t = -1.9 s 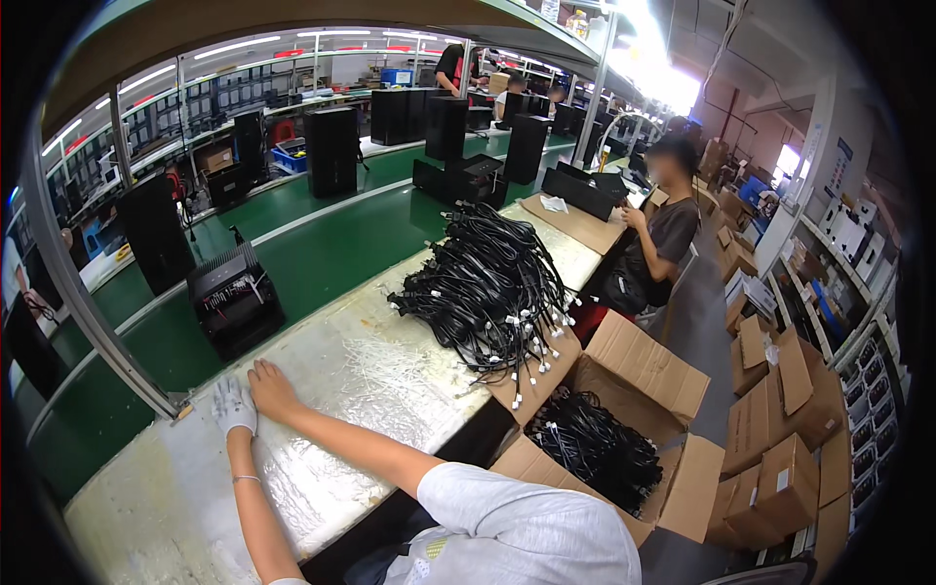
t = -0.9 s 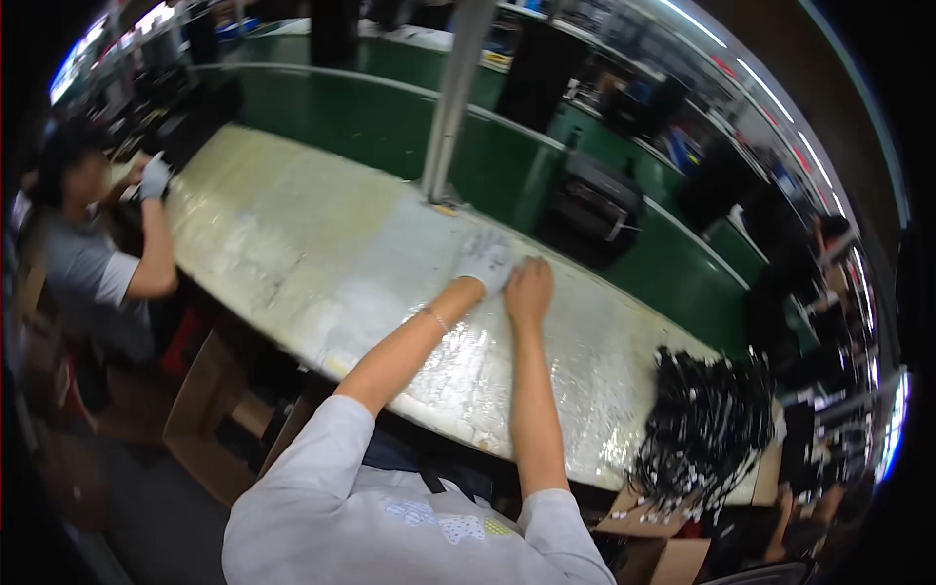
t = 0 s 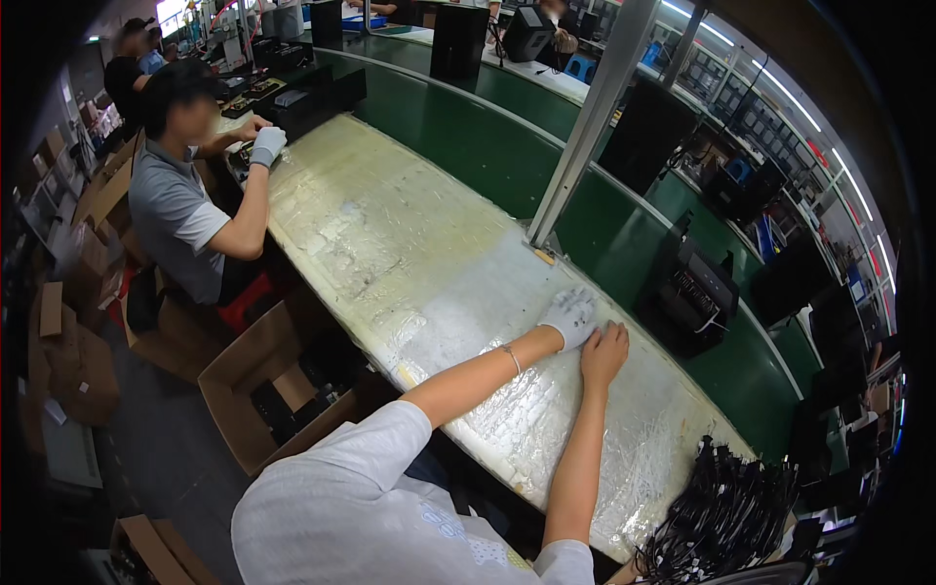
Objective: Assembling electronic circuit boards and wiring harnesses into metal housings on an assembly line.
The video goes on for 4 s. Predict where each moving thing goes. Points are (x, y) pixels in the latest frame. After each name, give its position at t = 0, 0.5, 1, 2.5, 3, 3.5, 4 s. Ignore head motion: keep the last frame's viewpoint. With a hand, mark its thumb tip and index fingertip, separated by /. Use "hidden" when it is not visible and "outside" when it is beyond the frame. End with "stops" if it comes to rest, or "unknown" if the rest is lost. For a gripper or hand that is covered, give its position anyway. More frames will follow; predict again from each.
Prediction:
black housing with silver heat sinks: (310, 97) (310, 97) (310, 97) (310, 97) (310, 97) (383, 226) (501, 352)
black cover with circuit board: hidden hidden hidden (294, 80) (294, 80) (391, 164) (504, 357)

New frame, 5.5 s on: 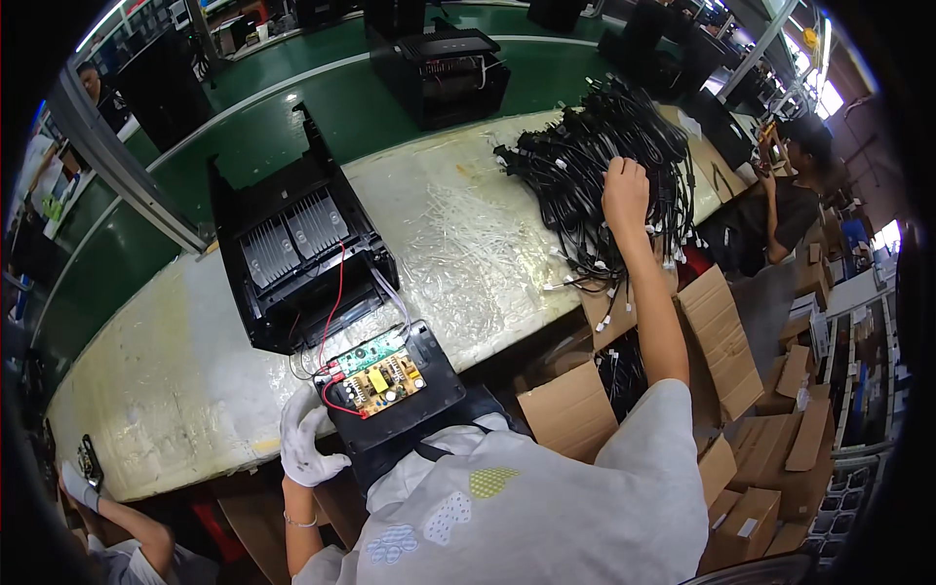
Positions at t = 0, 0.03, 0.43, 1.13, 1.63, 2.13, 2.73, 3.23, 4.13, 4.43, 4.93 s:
bundled black power cord: (622, 139) (622, 139) (632, 128) (236, 248) (263, 224) (322, 250) (313, 234) (345, 257) (361, 246) (362, 244) (345, 247)
white zip tie: hidden hidden hidden hidden hidden hidden hidden (436, 254) (413, 308) (414, 295) (368, 306)
left hand: (357, 462)/(321, 408) (356, 461)/(321, 408) (351, 453)/(318, 411) (267, 246)/(269, 202) (202, 225)/(202, 209) (283, 244)/(262, 225) (312, 236)/(296, 221) (360, 322)/(359, 313) (393, 310)/(400, 303) (382, 306)/(383, 307) (370, 312)/(367, 308)
right hand: (605, 171)/(618, 166) (605, 173)/(618, 168) (628, 151)/(646, 156) (372, 223)/(334, 246) (401, 321)/(387, 339) (414, 340)/(412, 336) (416, 348)/(420, 341) (440, 258)/(436, 250) (421, 289)/(417, 287) (425, 286)/(421, 282) (400, 315)/(388, 314)

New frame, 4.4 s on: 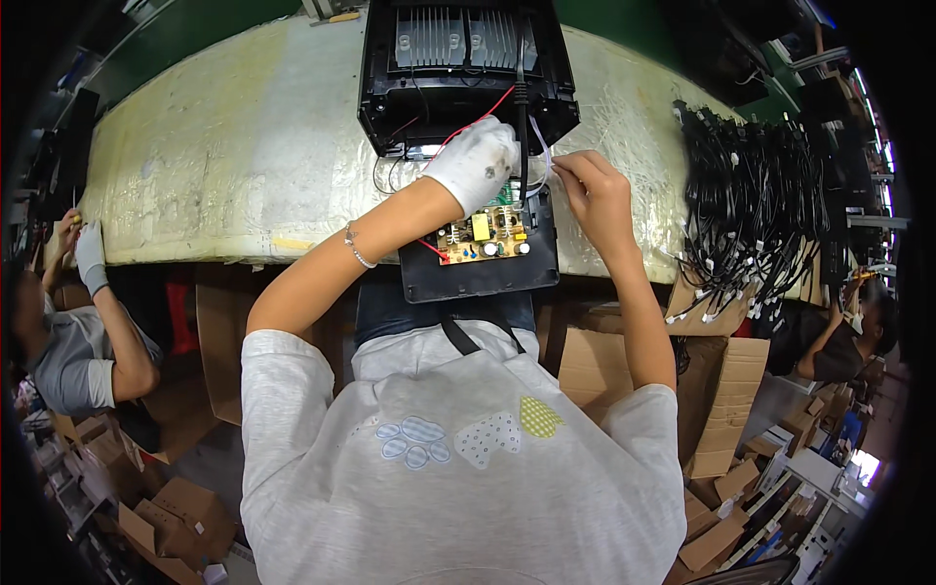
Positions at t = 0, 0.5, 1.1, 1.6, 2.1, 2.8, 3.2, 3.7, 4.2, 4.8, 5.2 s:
black cover with circuit board: (478, 244) (478, 244) (478, 244) (478, 244) (478, 244) (478, 244) (478, 244) (496, 222) (514, 212) (531, 221) (527, 219)
bundled black power cord: (522, 91) (514, 80) (522, 81) (522, 84) (530, 78) (546, 85) hidden hidden hidden hidden hidden
white zip tie: (546, 170) (504, 150) (541, 169) (541, 168) (555, 162) (567, 153) hidden hidden hidden hidden hidden
left hand: (505, 160)/(505, 162) (501, 156)/(497, 152) (512, 171)/(536, 161) (509, 180)/(537, 165) (528, 160)/(538, 148) (546, 182)/(516, 148) (439, 304)/(451, 287) (463, 259)/(434, 200) (473, 216)/(454, 179) (474, 208)/(463, 177) (469, 200)/(458, 173)
right hand: (561, 168)/(560, 162) (533, 178)/(526, 169) (543, 178)/(546, 166) (544, 179)/(548, 167) (565, 172)/(569, 169) (589, 159)/(590, 151) (493, 169)/(444, 154) (480, 184)/(483, 144) (503, 150)/(463, 114) (487, 156)/(467, 137) (524, 172)/(495, 164)

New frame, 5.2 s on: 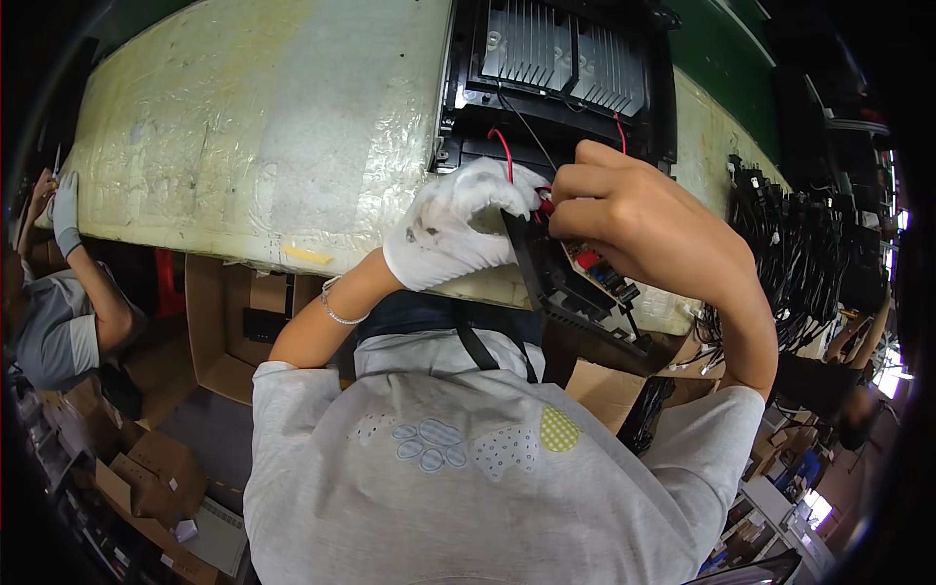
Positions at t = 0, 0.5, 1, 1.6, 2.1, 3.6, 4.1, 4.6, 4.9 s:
black housing with silver heat sinks: (559, 82) (559, 82) (559, 82) (587, 137) (601, 54) hidden hidden hidden hidden
black cover with circuit board: (585, 288) (582, 285) (583, 273) (631, 119) (657, 71) hidden hidden hidden hidden
left hand: (525, 248)/(521, 218) (528, 256)/(527, 216) (523, 256)/(528, 222) (520, 39)/(479, 11) (529, 154)/(507, 26) (516, 34)/(497, 3) stops
right hand: (596, 238)/(570, 227) (567, 226)/(555, 211) (582, 220)/(563, 189) (714, 71)/(746, 76) (649, 182)/(655, 114) (526, 58)/(529, 32) (529, 61)/(533, 41) stops

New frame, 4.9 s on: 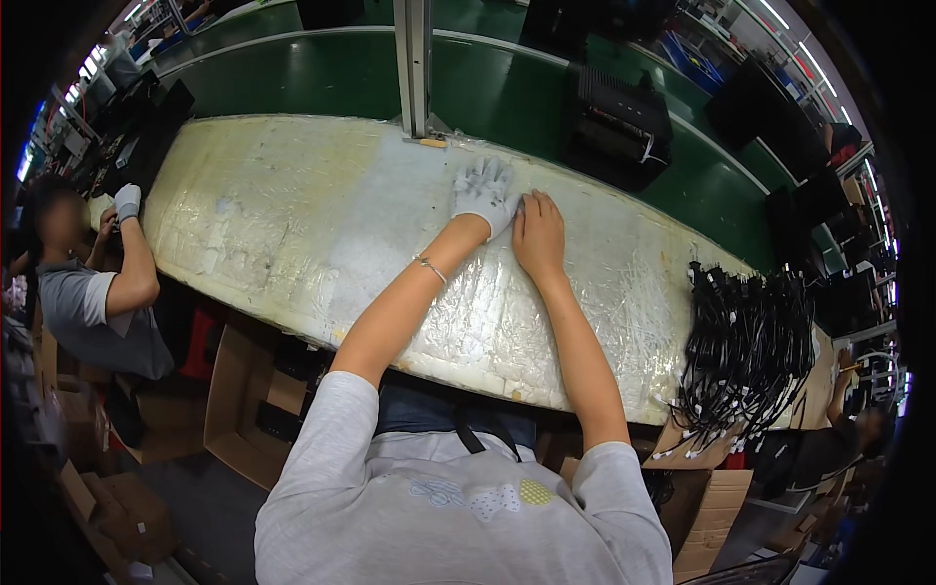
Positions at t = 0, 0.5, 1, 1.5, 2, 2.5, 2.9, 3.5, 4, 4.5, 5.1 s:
right hand: (522, 212)/(527, 196) (521, 213)/(527, 196) (523, 213)/(528, 197) (525, 217)/(529, 202) (543, 191)/(552, 171) outside outside (591, 193)/(623, 141) (535, 181)/(550, 168) (534, 184)/(538, 178) (534, 185)/(538, 178)

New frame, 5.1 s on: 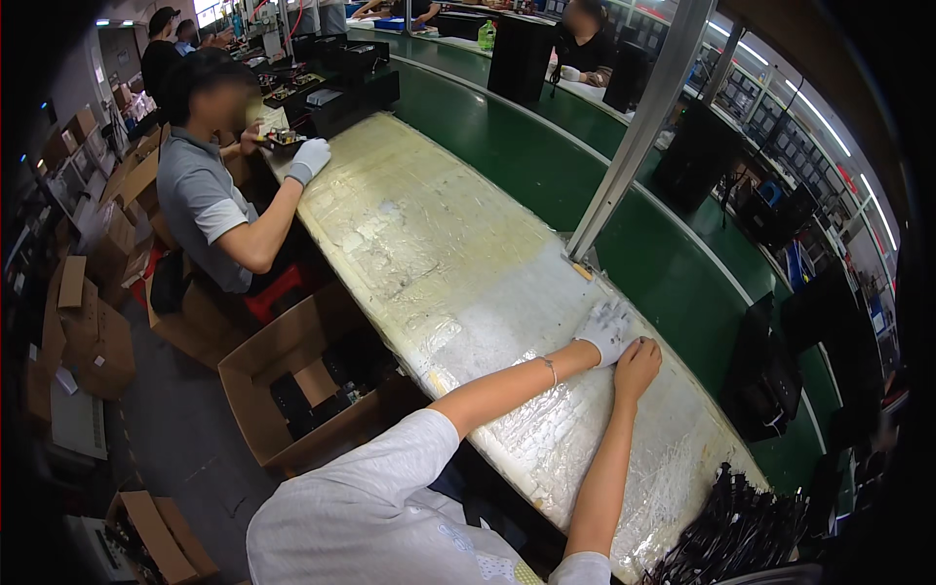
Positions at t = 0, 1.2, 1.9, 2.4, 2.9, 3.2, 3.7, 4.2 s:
black housing with silver heat sinks: (348, 98) (348, 98) (442, 295) (594, 392) (625, 371) stops
black cover with circuit board: (281, 140) (281, 140) (452, 244) (634, 347) (583, 461) (519, 452) (532, 450) (538, 466)
bundled black power cord: hidden hidden hidden hidden hidden hidden (769, 556) (783, 523)
left hand: (632, 340)/(627, 311) (416, 178)/(392, 155) (419, 215)/(420, 191) (619, 299)/(610, 269) (518, 418)/(534, 420) (451, 436)/(488, 419) (511, 405)/(526, 381) (526, 415)/(565, 406)
right hand: (636, 343)/(642, 339) (483, 266)/(502, 230) (498, 354)/(501, 330) (607, 462)/(632, 429) (614, 489)/(629, 472) (712, 539)/(735, 542) (751, 563)/(761, 569) (770, 525)/(789, 521)

